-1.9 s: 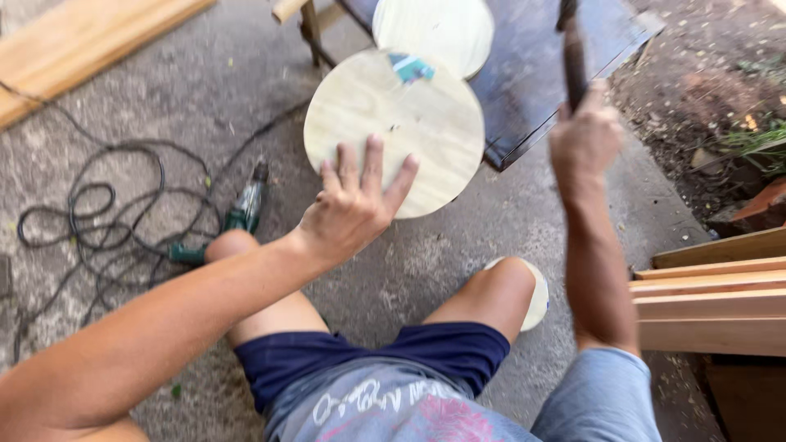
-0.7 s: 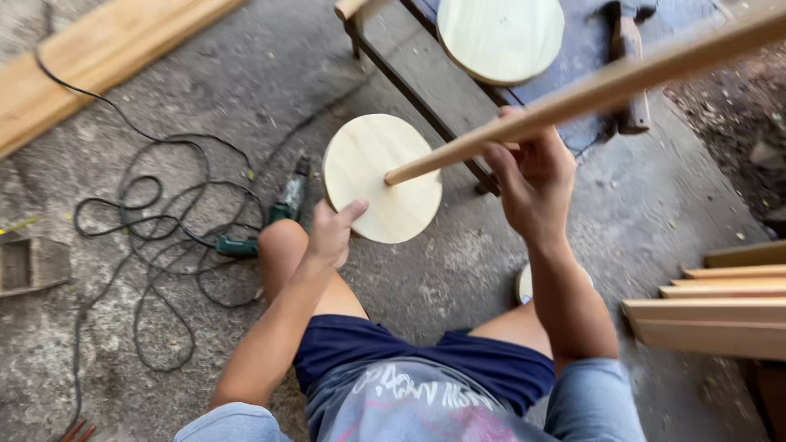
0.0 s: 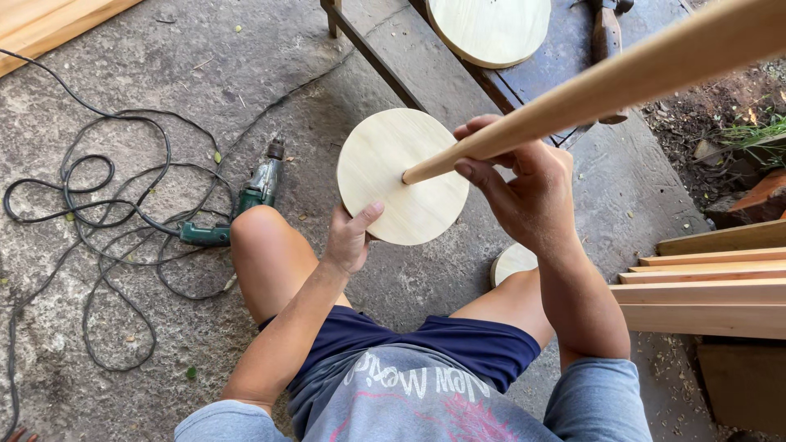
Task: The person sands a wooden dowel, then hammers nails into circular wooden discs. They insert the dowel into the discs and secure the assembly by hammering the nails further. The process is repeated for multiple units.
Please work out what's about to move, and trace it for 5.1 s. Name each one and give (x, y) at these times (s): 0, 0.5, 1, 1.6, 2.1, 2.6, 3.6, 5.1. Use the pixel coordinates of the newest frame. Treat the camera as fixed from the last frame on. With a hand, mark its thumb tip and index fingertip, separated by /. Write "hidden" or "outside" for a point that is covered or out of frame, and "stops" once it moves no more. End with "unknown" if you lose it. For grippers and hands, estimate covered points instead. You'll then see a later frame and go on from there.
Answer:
wooden disc with attached dowel: (403, 177) (413, 184) (412, 183) (412, 185) (414, 188) (414, 189) (411, 174) (329, 79)
left hand: (378, 204)/(377, 187) (384, 209)/(380, 191) (383, 209)/(382, 192) (384, 211)/(384, 195) (385, 214)/(384, 198) (387, 211)/(386, 195) (378, 198)/(374, 176) (321, 151)/(331, 103)
right hand: (458, 159)/(467, 126) (453, 146)/(460, 116) (455, 157)/(462, 134) (457, 164)/(461, 144) (458, 164)/(460, 146) (454, 160)/(459, 123) (451, 165)/(461, 126) (431, 180)/(417, 171)

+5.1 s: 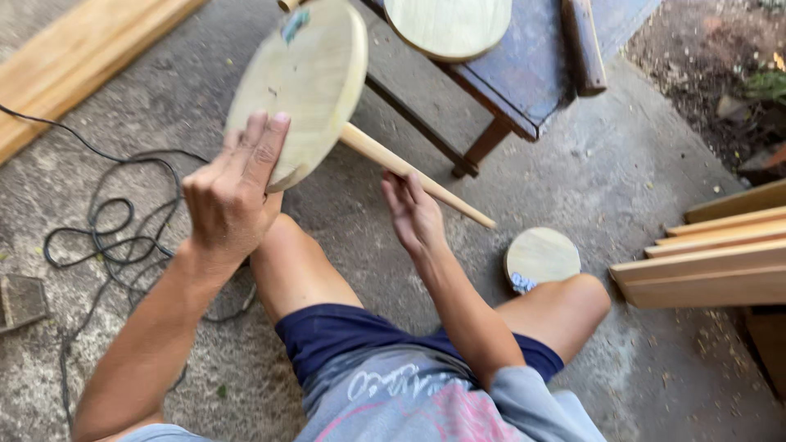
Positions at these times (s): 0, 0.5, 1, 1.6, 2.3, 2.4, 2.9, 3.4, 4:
claw hammer with wooden handle: (581, 37) hidden hidden (541, 9) (488, 109) (480, 111) (536, 74) (469, 115) (475, 118)
wooden disc with attached dowel: (292, 95) (369, 126) (364, 122) (385, 113) (384, 108) (385, 106) stops
left hand: (286, 157)/(279, 111) (364, 176)/(397, 155) (361, 168)/(393, 147) (375, 166)/(400, 141) (374, 161)/(399, 134) (375, 160)/(399, 132) stops
right hand: (414, 174)/(402, 168) (381, 150)/(355, 132) (408, 183)/(396, 177) (545, 49)/(570, 28) (534, 179)/(548, 166) (531, 189)/(544, 167) (522, 174)/(541, 162) (514, 188)/(531, 170) (518, 187)/(536, 176)

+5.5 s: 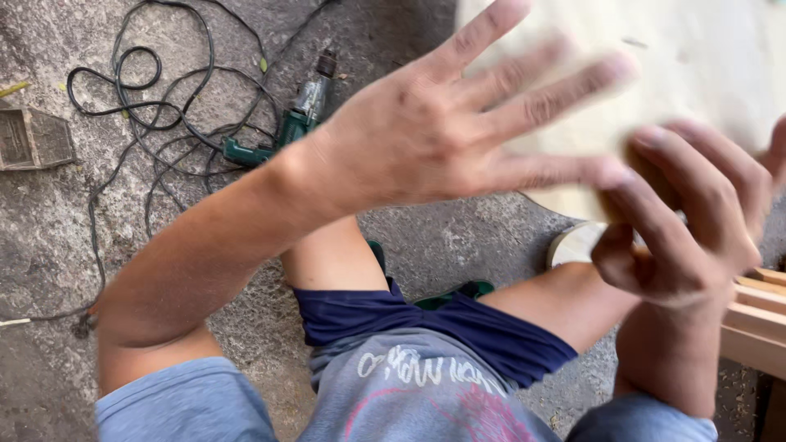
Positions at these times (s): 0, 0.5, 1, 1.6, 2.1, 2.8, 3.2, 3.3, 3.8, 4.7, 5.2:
wooden disc with attached dowel: (632, 61) (709, 161) (730, 107) (691, 136) (677, 158) (664, 203) (672, 194) (667, 192) (664, 187) (658, 177) (653, 178)
small metal nail: hidden (419, 72) (420, 73) (420, 77) hidden hidden (586, 291) (590, 285) (715, 221) hidden hidden
left hand: (500, 149)/(561, 112) (413, 59)/(414, 62) (404, 42)/(406, 45) (412, 73)/(424, 62) (421, 176)/(439, 145) (566, 232)/(598, 217) (539, 203)/(542, 200) (551, 193)/(544, 186) (677, 134)/(684, 114) (670, 132)/(672, 115) (666, 135)/(670, 117)
right hand: (629, 210)/(626, 172) (676, 199)/(702, 166) (702, 230)/(740, 207) (643, 266)/(648, 239) (622, 277)/(633, 252) (606, 284)/(608, 270) (610, 285)/(612, 275) (609, 282)/(611, 273) (598, 279)/(600, 263) (590, 276)/(592, 257) (588, 279)/(590, 258)

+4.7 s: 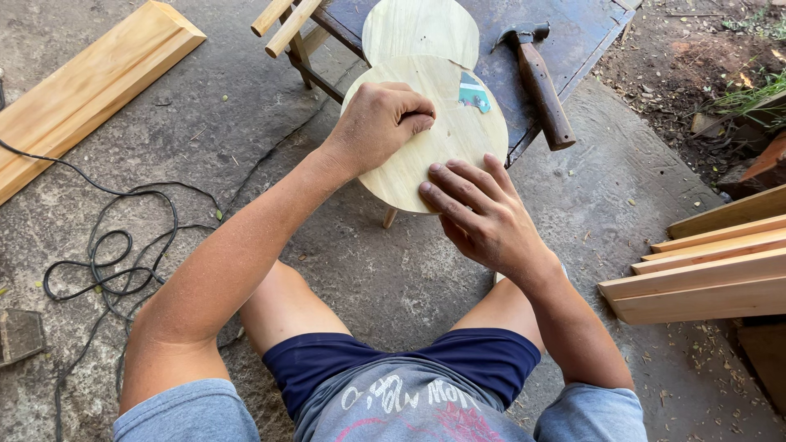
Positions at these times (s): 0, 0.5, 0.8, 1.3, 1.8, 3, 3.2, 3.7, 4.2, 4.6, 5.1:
claw hammer with wooden handle: (540, 86) (540, 86) (540, 86) (546, 78) (594, 62) (510, 151) (510, 152) (498, 152) (520, 147) (562, 71) (513, 94)
wooden disc with attached dowel: (425, 133) (423, 134) (422, 136) (423, 123) (419, 127) (408, 134) (396, 119) (410, 138) (411, 135) (405, 138) (384, 106)
small metal nail: hidden hidden hidden hidden (414, 104) (404, 118) (394, 120) stops
left hand: (430, 119)/(428, 112) (428, 120)/(427, 113) (429, 122)/(427, 115) (427, 112)/(428, 104) (423, 119)/(422, 114) (423, 146)/(408, 126) (407, 178)/(405, 149) (407, 199)/(412, 183) (409, 199)/(412, 184) (399, 195)/(407, 180) (370, 156)/(383, 134)
right hand: (441, 212)/(420, 187) (441, 214)/(419, 188) (441, 214)/(417, 189) (529, 121)/(576, 84) (568, 122)/(568, 125) (535, 235)/(555, 217) (535, 234)/(555, 218) (527, 224)/(544, 205) (530, 236)/(546, 213) (554, 123)/(580, 114) (402, 213)/(428, 172)

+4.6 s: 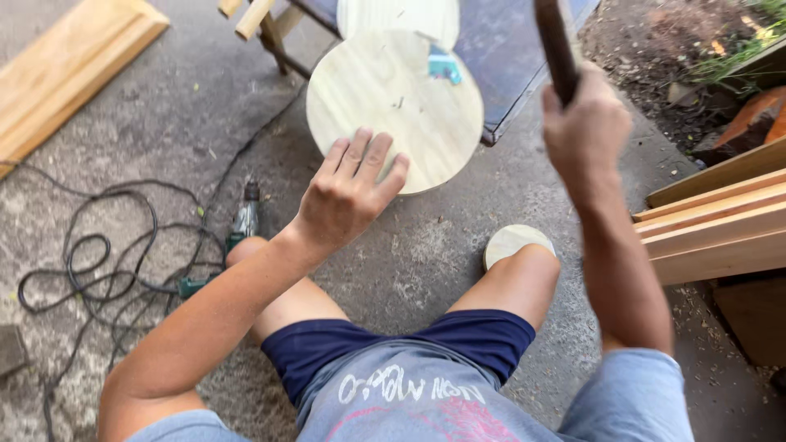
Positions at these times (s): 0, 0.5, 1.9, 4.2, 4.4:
claw hammer with wooden handle: (555, 37) (503, 63) stops
wooden disc with attached dowel: (395, 110) (372, 74) (223, 172) (368, 115) (339, 97)
left hand: (390, 172)/(399, 156) (358, 131)/(371, 105) (215, 154)/(211, 144) (344, 157)/(352, 131) (341, 152)/(353, 128)
right hand: (548, 93)/(574, 83) (390, 190)/(416, 147) (370, 203)/(367, 165) (347, 134)/(352, 115) (438, 119)/(447, 102)

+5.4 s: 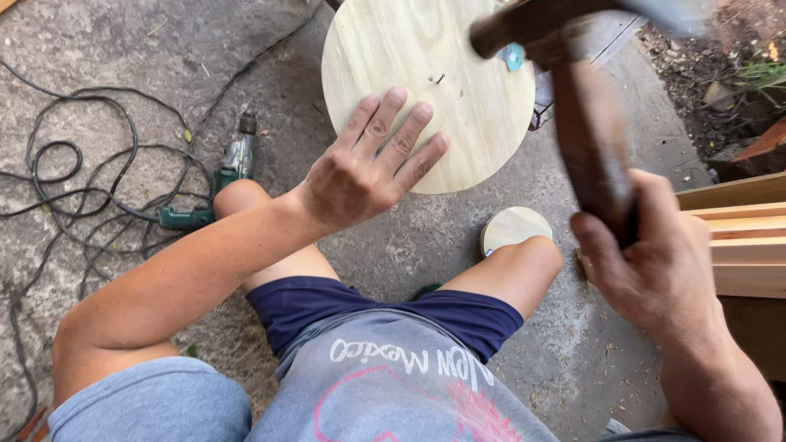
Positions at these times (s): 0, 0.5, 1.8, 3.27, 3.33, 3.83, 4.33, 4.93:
claw hammer with wooden handle: (587, 129) (551, 125) (542, 132) (604, 101) (673, 94) (622, 94) stops
wooden disc with attached dowel: (429, 82) (425, 83) (425, 84) (426, 82) (430, 77) (377, 47) (218, 24) (222, 54)
left hand: (415, 159)/(444, 136) (412, 154)/(445, 131) (412, 151)/(444, 129) (408, 138)/(441, 126) (404, 140)/(437, 128) (336, 90)/(370, 81) (151, 9)/outside (185, 60)/(164, 24)
right hand: (572, 218)/(607, 181) (559, 214)/(593, 172) (550, 204)/(585, 168) (593, 163)/(631, 155) (626, 127)/(671, 119) (419, 180)/(447, 143) (395, 289)/(369, 248) (372, 223)/(349, 169)

